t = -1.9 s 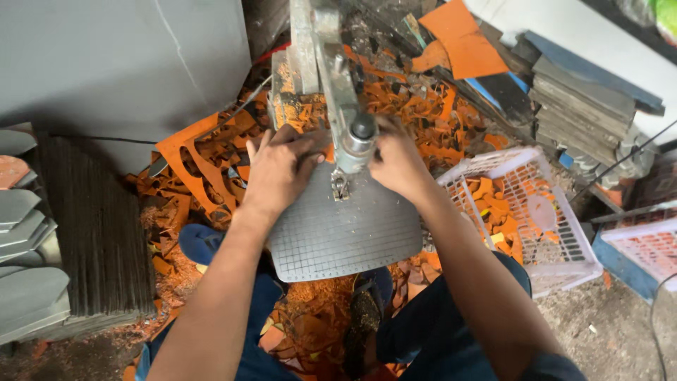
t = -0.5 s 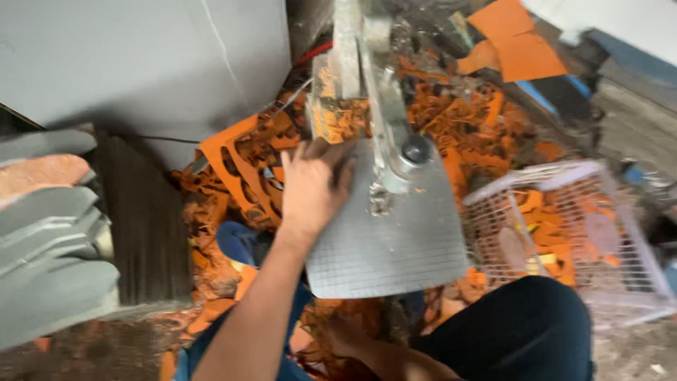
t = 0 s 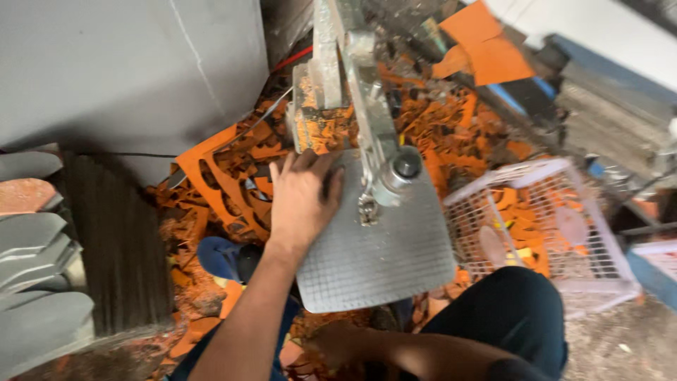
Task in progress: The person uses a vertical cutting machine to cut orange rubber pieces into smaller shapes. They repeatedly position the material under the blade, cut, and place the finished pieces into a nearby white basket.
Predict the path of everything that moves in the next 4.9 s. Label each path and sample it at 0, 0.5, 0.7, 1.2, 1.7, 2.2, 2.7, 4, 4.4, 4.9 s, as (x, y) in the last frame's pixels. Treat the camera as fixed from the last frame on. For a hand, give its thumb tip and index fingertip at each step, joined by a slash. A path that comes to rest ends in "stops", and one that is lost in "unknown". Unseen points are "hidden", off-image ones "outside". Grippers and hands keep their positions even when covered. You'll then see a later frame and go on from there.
curved orange rubber piece: hidden (368, 244) (369, 245) (364, 241) (364, 236) (364, 234) (362, 229) (353, 215) (351, 212) (348, 207)
left hand: (339, 176)/(336, 155) (340, 247)/(342, 226) (360, 266)/(343, 229) (353, 258)/(344, 229) (353, 253)/(348, 223) (351, 249)/(349, 219) (348, 241)/(344, 215) (334, 220)/(340, 196) (332, 214)/(340, 193) (330, 210)/(340, 182)
right hand: (316, 368)/(320, 362) (383, 272)/(378, 223) (390, 265)/(388, 229) (385, 263)/(387, 239) (383, 255)/(385, 234) (382, 251)/(388, 232) (378, 245)/(390, 231) (361, 236)/(376, 227) (353, 234)/(372, 225) (348, 230)/(368, 222)

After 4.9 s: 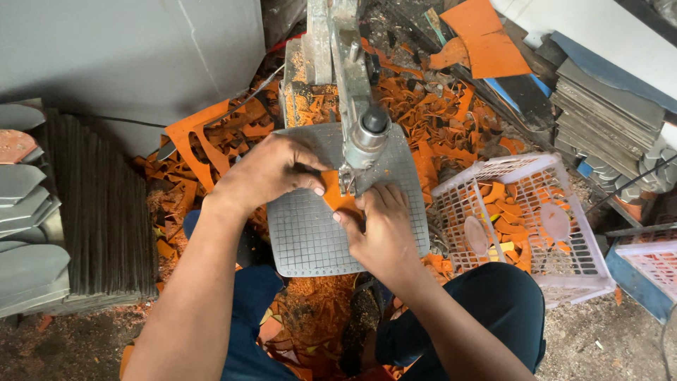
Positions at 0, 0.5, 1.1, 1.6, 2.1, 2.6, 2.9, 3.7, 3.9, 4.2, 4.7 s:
curved orange rubber piece: (340, 195) (339, 192) (339, 192) (336, 190) (335, 186) (334, 181) (334, 179) (338, 172) stops
left hand: (321, 196)/(333, 169) (323, 190)/(324, 165) (342, 225)/(323, 168) (338, 223)/(323, 166) (334, 220)/(325, 162) (331, 216)/(324, 158) (331, 215)/(327, 158) (330, 206)/(339, 152) (330, 203)/(337, 149) (347, 222)/(330, 163) (341, 211)/(335, 167)
right hand: (338, 217)/(359, 210) (335, 218)/(361, 198) (352, 223)/(370, 178) (348, 226)/(360, 185) (344, 223)/(359, 181) (344, 218)/(362, 180) (343, 216)/(361, 180) (342, 209)/(363, 180) (343, 208)/(367, 179) (383, 190)/(377, 168) (383, 194)/(371, 184)

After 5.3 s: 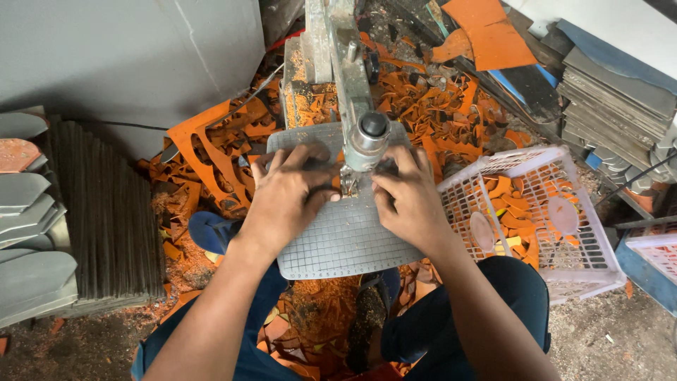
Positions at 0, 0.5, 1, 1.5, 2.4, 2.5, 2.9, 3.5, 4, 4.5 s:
curved orange rubber piece: (338, 169) (342, 152) (373, 225) (401, 250) hidden hidden hidden hidden hidden hidden
left hand: (334, 203)/(338, 180) (323, 157)/(336, 144) (307, 163)/(308, 139) (308, 164)/(310, 139) (307, 154)/(309, 141) (311, 158)/(311, 145) (314, 156)/(310, 142) (312, 149)/(311, 137) (322, 177)/(321, 166) (333, 202)/(325, 186)
right hand: (383, 192)/(375, 183) (378, 179)/(382, 165) (393, 243)/(395, 234) (435, 260)/(429, 249) (313, 351)/(314, 336) (309, 343)/(310, 326) (303, 327)/(306, 307) (302, 327)/(293, 308) (367, 226)/(363, 200) (360, 236)/(368, 203)

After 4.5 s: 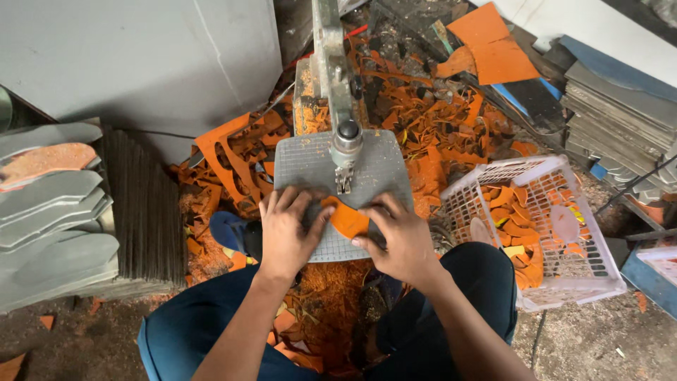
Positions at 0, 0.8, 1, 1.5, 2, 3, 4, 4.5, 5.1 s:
left hand: (331, 210)/(324, 196) (334, 236)/(336, 206) (335, 230)/(338, 205) (328, 226)/(329, 202) (330, 221)/(329, 201) (345, 226)/(331, 198) (346, 229)/(336, 199) (338, 225)/(337, 194) (335, 219)/(336, 189)
right hand: (354, 242)/(362, 212) (356, 245)/(363, 210) (346, 246)/(355, 216) (330, 240)/(338, 200) (346, 228)/(367, 197) (366, 224)/(365, 201) (359, 229)/(371, 209) (354, 228)/(367, 213) (347, 225)/(363, 216)

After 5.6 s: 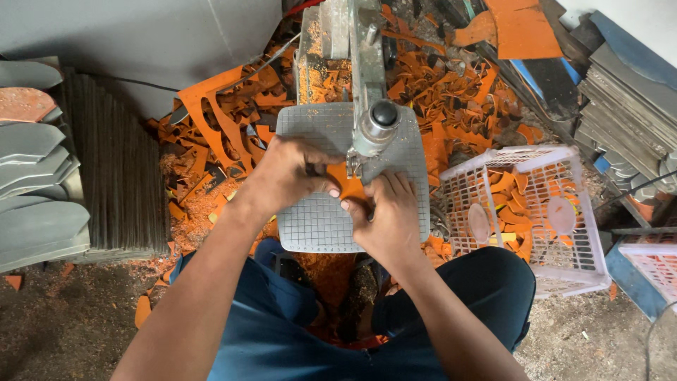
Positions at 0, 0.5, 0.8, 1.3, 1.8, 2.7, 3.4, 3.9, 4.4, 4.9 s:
curved orange rubber piece: (347, 183) (346, 179) (348, 181) (345, 180) (345, 177) (341, 170) (336, 165) (338, 161) stops
left hand: (335, 193)/(343, 160) (334, 190)/(337, 152) (352, 208)/(331, 165) (348, 208)/(333, 160) (347, 203)/(334, 155) (341, 199)/(333, 147) (335, 194)/(334, 144) (335, 188)/(335, 141) (335, 182)/(338, 138) (331, 189)/(330, 137)
right hand: (346, 203)/(367, 195) (345, 200)/(367, 190) (360, 211)/(374, 195) (356, 209)/(373, 197) (351, 207)/(374, 179) (345, 205)/(369, 160) (336, 205)/(363, 159) (336, 202)/(366, 161) (334, 196)/(372, 158) (346, 198)/(376, 150)

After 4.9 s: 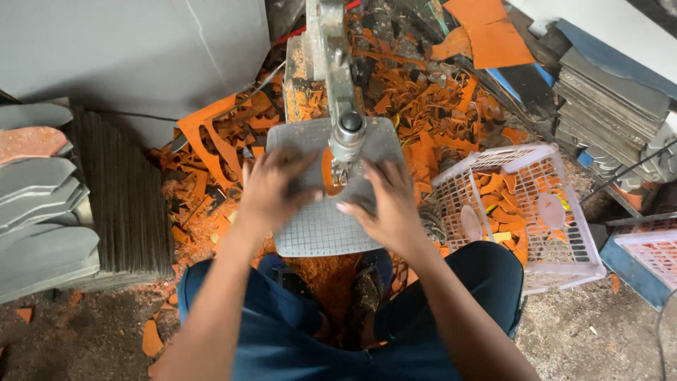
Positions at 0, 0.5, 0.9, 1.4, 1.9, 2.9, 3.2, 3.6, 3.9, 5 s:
curved orange rubber piece: (330, 173) (328, 166) (329, 169) (329, 171) (330, 166) (388, 210) (525, 189) (535, 188) hidden hidden
left hand: (322, 199)/(318, 151) (337, 199)/(324, 171) (336, 198)/(328, 174) (331, 196)/(327, 176) (328, 186)/(329, 166) (312, 152)/(314, 139) (310, 150)/(314, 140) (305, 146)/(310, 138) (305, 148)/(308, 139) (314, 154)/(316, 142)
right hand: (336, 206)/(360, 159) (358, 183)/(354, 172) (366, 184)/(356, 174) (362, 184)/(357, 174) (356, 178)/(360, 167) (385, 225)/(391, 204) (518, 194)/(531, 184) (544, 184)/(545, 182) (460, 214)/(467, 213) (303, 322)/(289, 313)

